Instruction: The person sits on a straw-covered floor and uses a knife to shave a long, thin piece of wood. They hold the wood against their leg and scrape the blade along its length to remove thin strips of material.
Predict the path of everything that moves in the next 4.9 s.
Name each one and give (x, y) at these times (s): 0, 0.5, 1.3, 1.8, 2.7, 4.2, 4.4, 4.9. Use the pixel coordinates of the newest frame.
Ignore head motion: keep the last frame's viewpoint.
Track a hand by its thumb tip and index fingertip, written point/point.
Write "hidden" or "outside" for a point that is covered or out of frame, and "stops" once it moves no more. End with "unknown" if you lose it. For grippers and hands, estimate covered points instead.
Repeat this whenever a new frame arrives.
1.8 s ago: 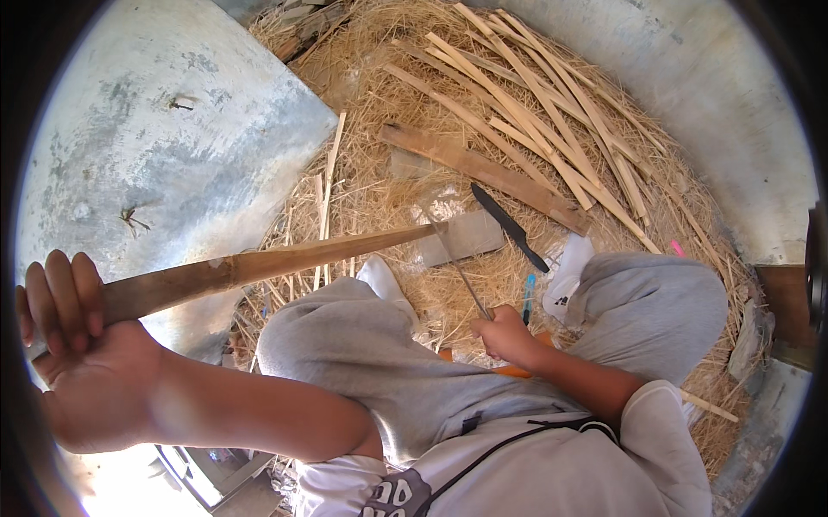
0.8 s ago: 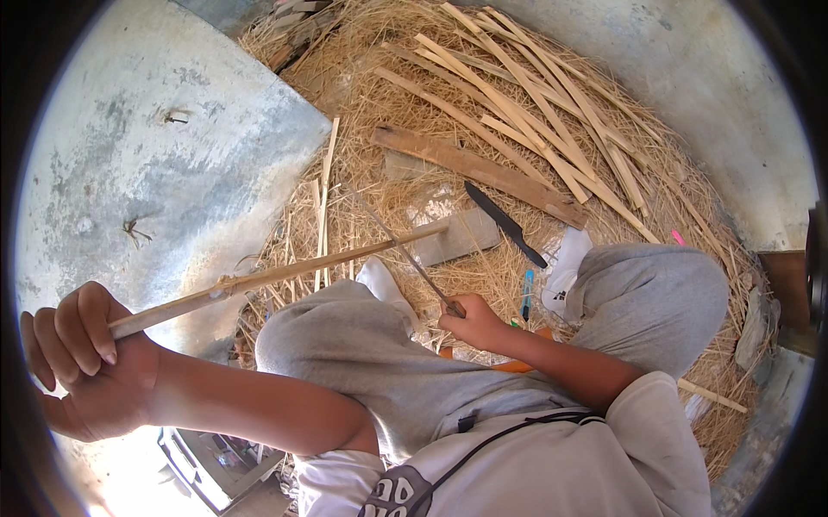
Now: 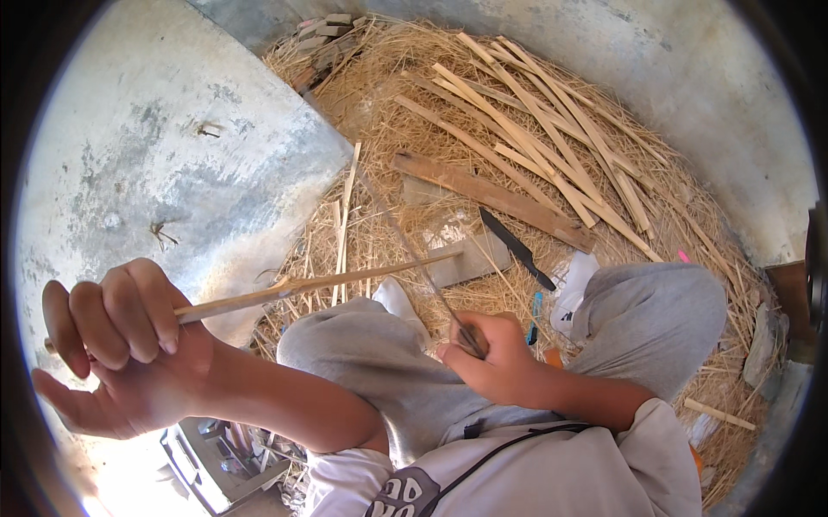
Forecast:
long bamboo strip: (298, 286) (259, 286) (259, 278) (255, 286) (312, 260) (308, 277) (307, 273) (286, 273)
machete with wooden handle: (420, 265) (461, 310) (424, 278) (403, 257) (373, 264) (470, 275) (451, 282) (463, 282)
left hand: (54, 378)/(86, 361) (47, 366)/(88, 332) (43, 331)/(87, 300) unknown
right hand: (445, 348)/(456, 351) (448, 339)/(463, 348) (437, 316)/(453, 323) (442, 318)/(456, 323) (435, 320)/(442, 317) (477, 319)/(484, 321) (462, 320)/(470, 322) (472, 326)/(481, 334)

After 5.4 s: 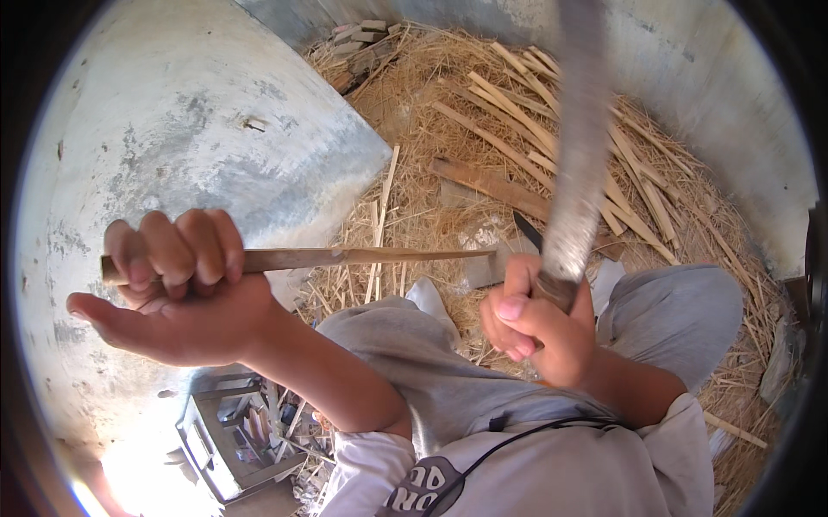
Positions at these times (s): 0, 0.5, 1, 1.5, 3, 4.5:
long bamboo strip: (317, 257) (427, 240) (521, 269) (512, 163) (374, 376) (348, 203)
machete with wooden handle: (578, 168) (524, 199) (557, 179) (571, 133) (533, 248) (482, 254)
left hand: (80, 305)/(145, 287) (246, 240)/(325, 268) (567, 485)/(565, 444) (549, 287)/(550, 262) (205, 456)/(249, 405) (181, 128)/(226, 131)
right hand: (493, 316)/(516, 330) (526, 306)/(547, 317) (527, 259)/(540, 256) (544, 238)/(566, 238) (521, 281)/(531, 285) (473, 283)/(479, 287)

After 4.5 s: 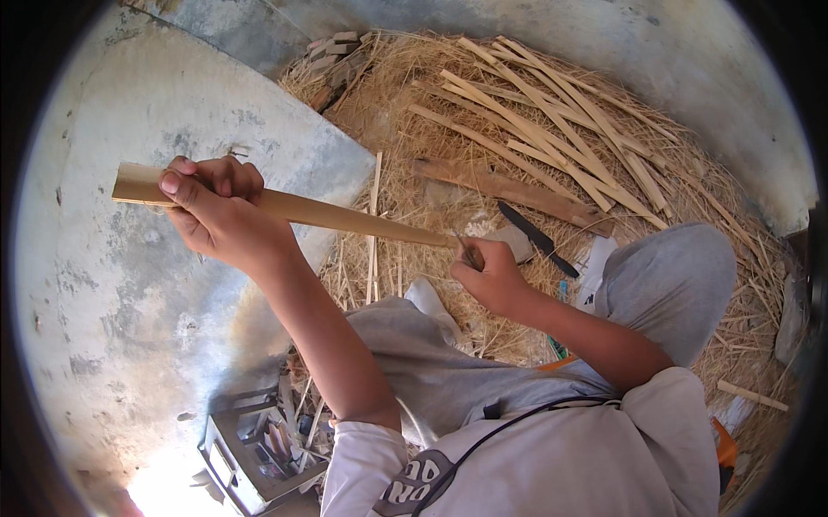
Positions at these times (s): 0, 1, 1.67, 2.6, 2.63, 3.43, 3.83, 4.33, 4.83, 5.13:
long bamboo strip: (310, 213) (301, 219) (311, 217) (305, 232) (305, 234) (304, 238) (299, 236) (299, 237) (298, 226) (313, 196)
machete with wooden handle: (462, 246) (454, 251) (458, 244) (406, 248) (403, 251) (463, 246) (491, 281) (459, 276) (459, 262) (473, 239)
left hand: (163, 171)/(200, 168) (160, 187)/(193, 185) (154, 187)/(193, 181) (152, 213)/(183, 213) (152, 215)/(183, 214) (148, 230)/(171, 224) (151, 230)/(179, 227) (154, 236)/(182, 235) (160, 212)/(190, 216) (168, 153)/(210, 154)
right hand: (456, 274)/(463, 278) (473, 295)/(480, 298) (475, 285)/(478, 292) (454, 300)/(464, 301) (455, 302)/(465, 302) (455, 266)/(471, 272) (486, 303)/(492, 305) (461, 302)/(472, 306) (468, 294)/(476, 292) (459, 265)/(464, 260)

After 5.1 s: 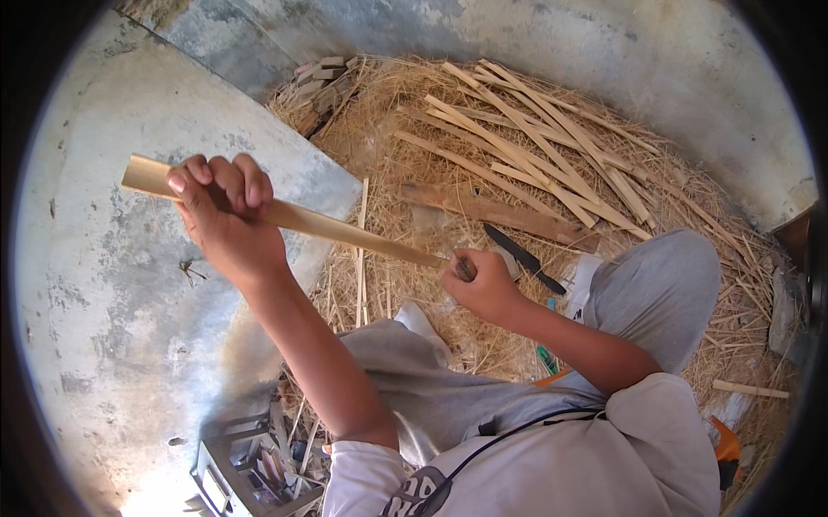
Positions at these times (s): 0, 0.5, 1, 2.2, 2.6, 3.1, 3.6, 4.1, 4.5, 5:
long bamboo strip: (308, 222) (319, 213) (305, 231) (297, 246) (303, 245) (291, 251) (291, 239) (289, 249) (293, 252) (303, 239)
machete with wooden handle: (461, 262) (441, 243) (405, 240) (401, 266) (473, 287) (439, 176) (466, 261) (457, 273) (455, 282) (451, 269)
left hand: (167, 174)/(208, 178) (174, 152)/(211, 161) (163, 185)/(193, 191) (155, 225)/(184, 228) (153, 225)/(180, 224) (148, 239)/(177, 244) (157, 217)/(188, 218) (156, 229)/(187, 231) (151, 231)/(183, 230) (151, 208)/(189, 206)
right hand: (448, 289)/(452, 283) (450, 289)/(460, 294) (448, 297)/(456, 298) (446, 318)/(452, 316) (477, 327)/(488, 332) (443, 257)/(460, 269) (461, 284)/(473, 291) (460, 296)/(471, 296) (465, 306)/(478, 309) (464, 306)/(475, 307)

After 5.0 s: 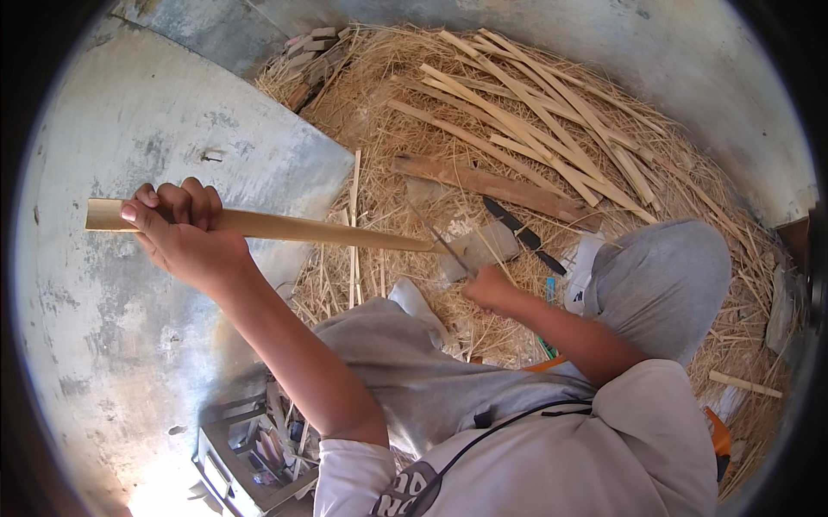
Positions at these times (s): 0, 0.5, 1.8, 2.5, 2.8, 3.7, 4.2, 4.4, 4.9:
long bamboo strip: (282, 227) (281, 224) (294, 224) (296, 215) (297, 225) (293, 226) (293, 222) (288, 227) (284, 221)
machete with wooden handle: (448, 247) (465, 274) (447, 264) (473, 292) (474, 274) (481, 269) (481, 259) (481, 258) (487, 251)
left hand: (119, 211)/(158, 204) (123, 202)/(160, 196) (121, 213)/(155, 221) (120, 201)/(157, 198) (120, 216)/(155, 206) (124, 214)/(156, 211) (124, 201)/(156, 187) stops
right hand: (461, 286)/(473, 287) (465, 304)/(473, 300) (455, 296)/(467, 297) (464, 312)/(472, 310) (480, 312)/(490, 312) (500, 313)/(508, 312) (499, 306)/(508, 304) (507, 297)/(516, 289) (521, 283)/(523, 271)

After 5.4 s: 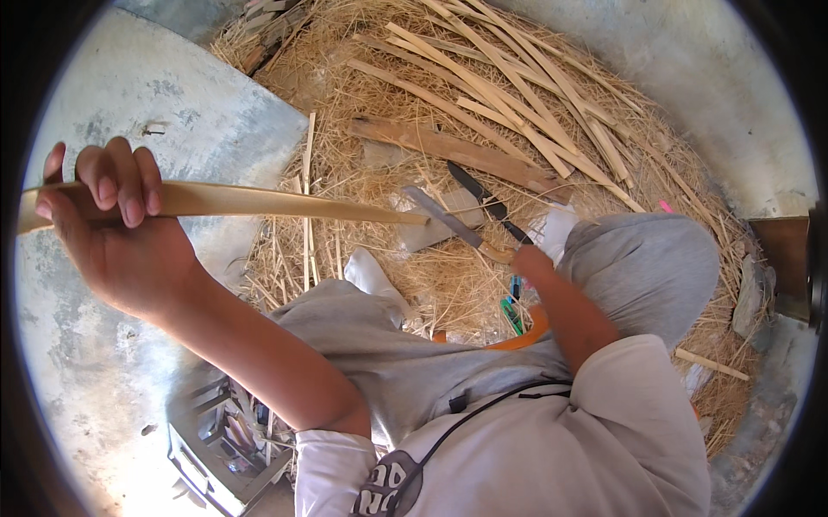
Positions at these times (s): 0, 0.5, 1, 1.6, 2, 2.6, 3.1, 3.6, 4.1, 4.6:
long bamboo strip: (233, 200) (246, 132) (303, 116) (287, 124) (360, 124) (364, 107) (343, 97) (635, 329) (577, 305) (567, 316)
blue utility knife: (516, 287) (515, 229) (509, 164) (554, 156) (509, 113) (441, 157) (521, 101) (799, 260) (621, 297) (610, 296)
left hand: (43, 222)/(65, 155) (221, 80)/(247, 65) (330, 125)/(350, 138) (341, 144)/(356, 173) (463, 147)/(449, 137) (437, 132)/(441, 157) (384, 114)/(385, 92) (664, 325)/(617, 356) (584, 296)/(569, 328) (563, 321)/(545, 356)
right hand: (514, 262)/(520, 262) (518, 266)/(520, 261) (549, 198)/(512, 152) (570, 147)/(586, 156) (541, 127)/(532, 133) (466, 183)/(452, 171) (519, 118)/(508, 130) (743, 216)/(718, 194) (615, 308)/(626, 302) (599, 310)/(617, 306)

